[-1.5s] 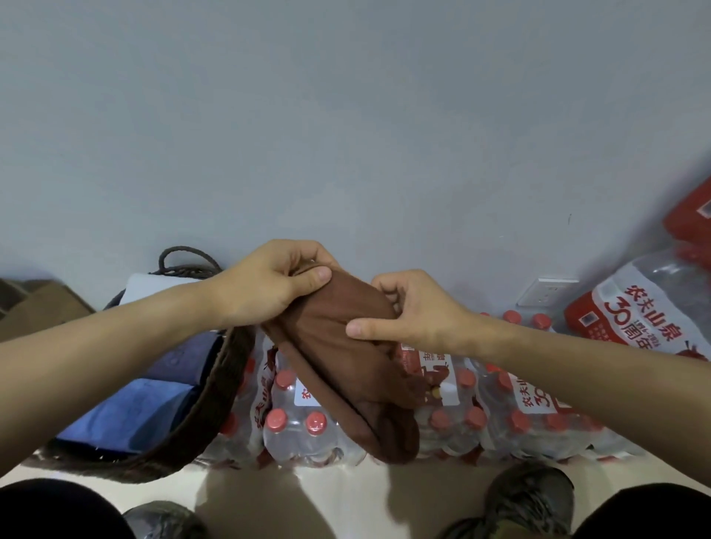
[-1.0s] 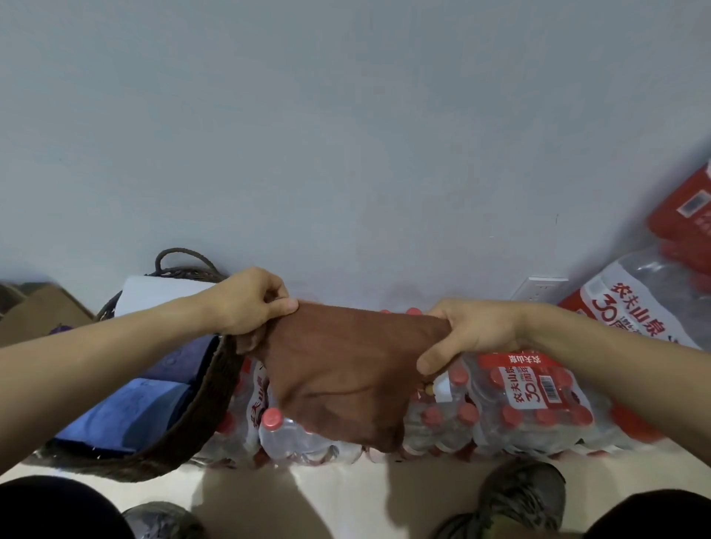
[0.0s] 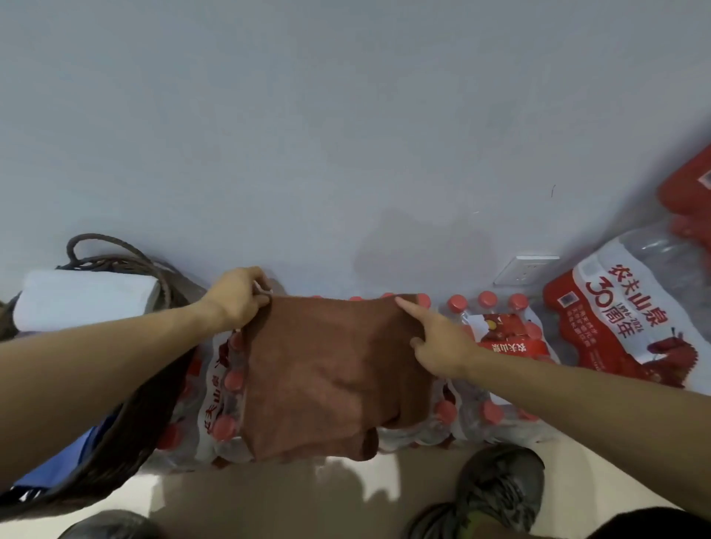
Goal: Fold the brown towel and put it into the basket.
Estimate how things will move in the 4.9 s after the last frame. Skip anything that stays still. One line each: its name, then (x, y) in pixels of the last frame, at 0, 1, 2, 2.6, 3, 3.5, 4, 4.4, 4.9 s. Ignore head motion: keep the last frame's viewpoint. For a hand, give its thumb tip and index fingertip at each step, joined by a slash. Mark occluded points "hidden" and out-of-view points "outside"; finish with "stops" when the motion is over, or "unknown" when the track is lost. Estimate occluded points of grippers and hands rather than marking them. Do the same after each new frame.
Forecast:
brown towel: (331, 372) (336, 378) (331, 367) (332, 372) (332, 390) (333, 447) (333, 375) (338, 371) (327, 368)
left hand: (263, 296)/(264, 292) (275, 426)/(269, 452) (253, 341)/(224, 347) (277, 418)/(270, 435) (249, 407)/(241, 404) (239, 468)/(243, 455) (286, 412)/(260, 369) (280, 438)/(269, 410) (313, 455)/(298, 405)
right hand: (413, 338)/(396, 295) (430, 392)/(447, 389) (427, 339)/(448, 344) (391, 393)/(400, 397) (419, 373)/(438, 374) (425, 474)/(430, 432) (372, 404)/(375, 379) (356, 440)/(357, 412) (357, 399)/(352, 394)

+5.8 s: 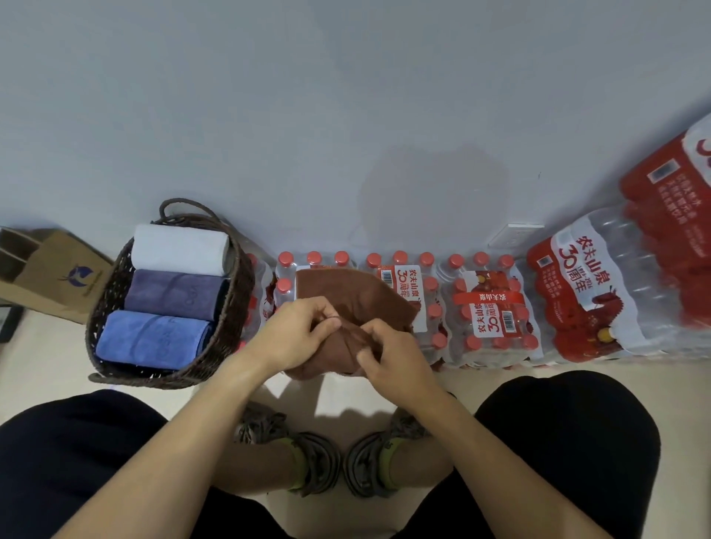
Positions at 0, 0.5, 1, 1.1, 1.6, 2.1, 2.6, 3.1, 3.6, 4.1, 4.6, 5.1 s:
left hand: (337, 320)/(336, 325) (330, 279)/(320, 281) (316, 292)/(311, 274) (316, 293)/(313, 276) (306, 295)/(297, 291) (300, 282)/(300, 282) (302, 261)/(297, 277) (297, 257)/(287, 261) (320, 350)/(302, 340) (287, 354)/(293, 341) (299, 346)/(281, 346) (289, 365)/(279, 368)
right hand: (359, 347)/(354, 340) (413, 310)/(413, 312) (401, 317)/(412, 304) (401, 317)/(411, 306) (413, 317)/(420, 306) (424, 276)/(435, 289) (422, 266)/(425, 273) (429, 254)/(440, 258) (305, 263)/(310, 249) (304, 262)/(306, 257) stops

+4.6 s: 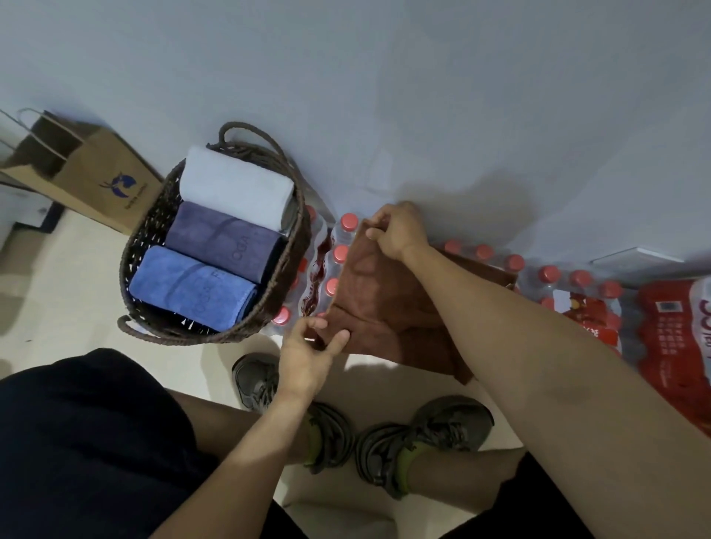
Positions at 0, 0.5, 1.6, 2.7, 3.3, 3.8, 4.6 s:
brown towel: (405, 309) (407, 310) (414, 304) (423, 309) (426, 316) (432, 315) (422, 313)
left hand: (347, 334)/(327, 328) (334, 355)/(323, 357) (368, 298)/(372, 283) (486, 272)/(486, 262) (485, 257)/(481, 249) (501, 253)/(490, 238) (372, 256)/(366, 246)
right hand: (366, 231)/(371, 224) (365, 231)/(370, 224) (495, 283)/(500, 282) (454, 353)/(458, 351) (475, 383)/(478, 396) (502, 390)/(493, 406) (488, 292)/(491, 286)

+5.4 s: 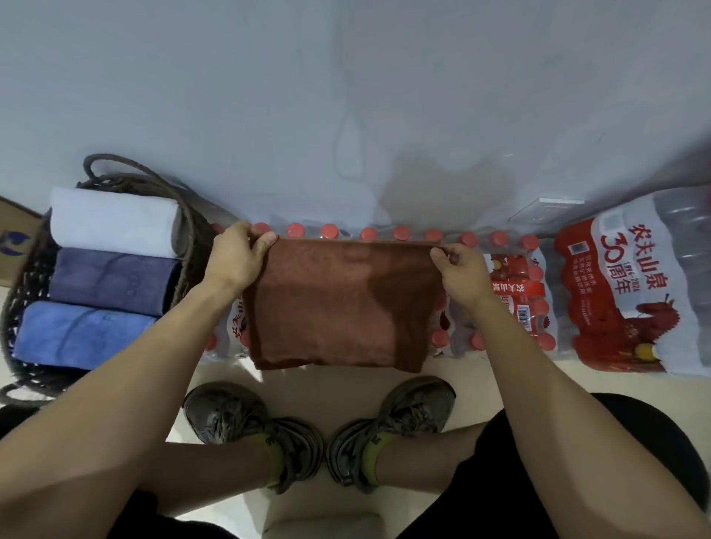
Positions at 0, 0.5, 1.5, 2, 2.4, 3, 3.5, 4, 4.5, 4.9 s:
left hand: (274, 232)/(261, 241) (264, 211)/(249, 217) (255, 363)/(258, 367) (235, 351)/(226, 342) (259, 381)/(250, 355) (243, 330)/(239, 346) (285, 266)/(272, 273) (259, 299)/(246, 301) (251, 288)/(242, 293) (274, 303)/(256, 279)
right hand: (433, 251)/(429, 255) (432, 234)/(443, 242) (412, 370)/(420, 371) (421, 360)/(427, 376) (449, 335)/(451, 356) (440, 378)/(444, 371) (422, 290)/(430, 288) (429, 294)/(432, 299) (426, 273)/(431, 280) (399, 292)/(423, 288)

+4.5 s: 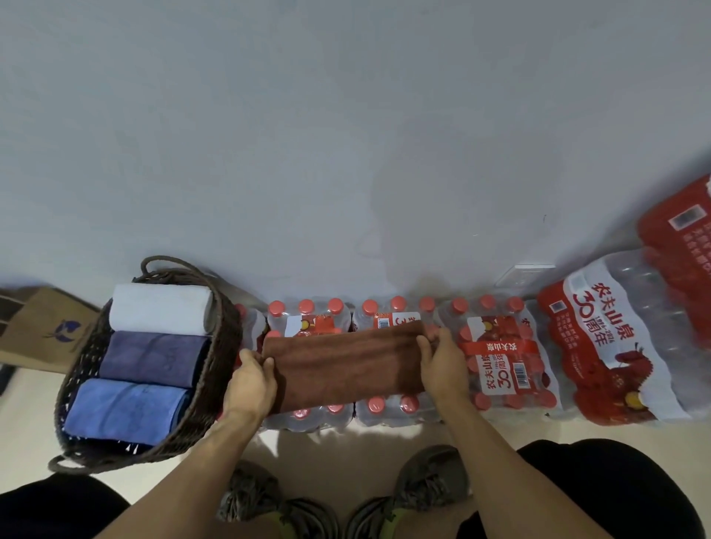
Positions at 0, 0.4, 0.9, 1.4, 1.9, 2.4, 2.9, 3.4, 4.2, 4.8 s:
brown towel: (344, 367) (342, 366) (351, 378) (344, 386) (345, 384) (350, 381) (368, 379) (332, 363) (319, 368) (353, 397)
left hand: (267, 358)/(259, 364) (287, 371)/(272, 349) (320, 394)/(299, 351) (333, 382)/(313, 346) (337, 389)/(306, 346) (356, 391)/(337, 350) (349, 380)/(322, 342) (305, 360)/(321, 365) (302, 402)/(279, 388) (351, 403)/(354, 378)
right hand: (422, 336)/(427, 342) (399, 355)/(421, 350) (410, 374)/(415, 359) (397, 375)/(406, 368) (407, 373)/(435, 350) (415, 352)/(421, 356) (432, 343)/(439, 349) (308, 378)/(306, 361) (313, 387)/(315, 367) (369, 409)/(364, 382)

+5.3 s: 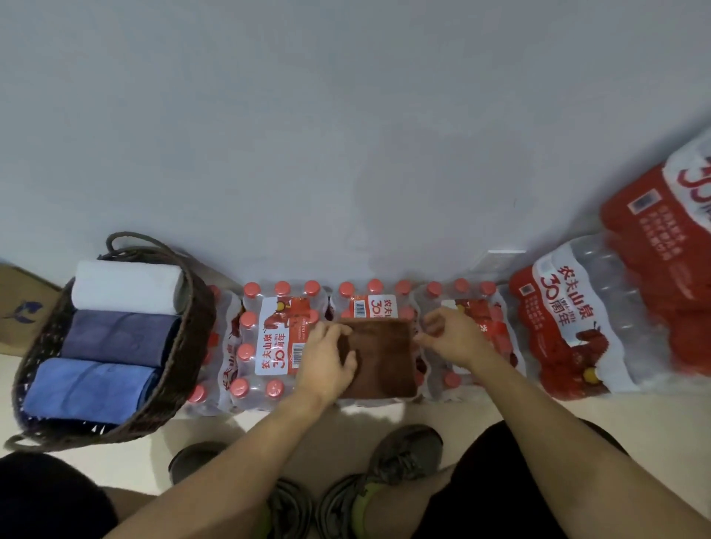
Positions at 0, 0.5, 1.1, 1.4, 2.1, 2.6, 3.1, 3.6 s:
brown towel: (375, 358) (375, 358) (377, 360) (379, 355) (389, 357) (270, 363) (109, 329) (106, 336)
left hand: (354, 352)/(350, 331) (352, 401)/(357, 369) (355, 347)/(344, 348) (356, 338)/(342, 336) (386, 350)/(378, 339) (256, 328)/(266, 315) (80, 302)/(86, 302) (96, 304)/(104, 278)
right hand: (414, 340)/(422, 326) (397, 403)/(383, 362) (398, 354)/(398, 348) (399, 346)/(400, 347) (415, 357)/(409, 326) (270, 380)/(270, 358) (131, 318)/(142, 323) (105, 343)/(110, 309)

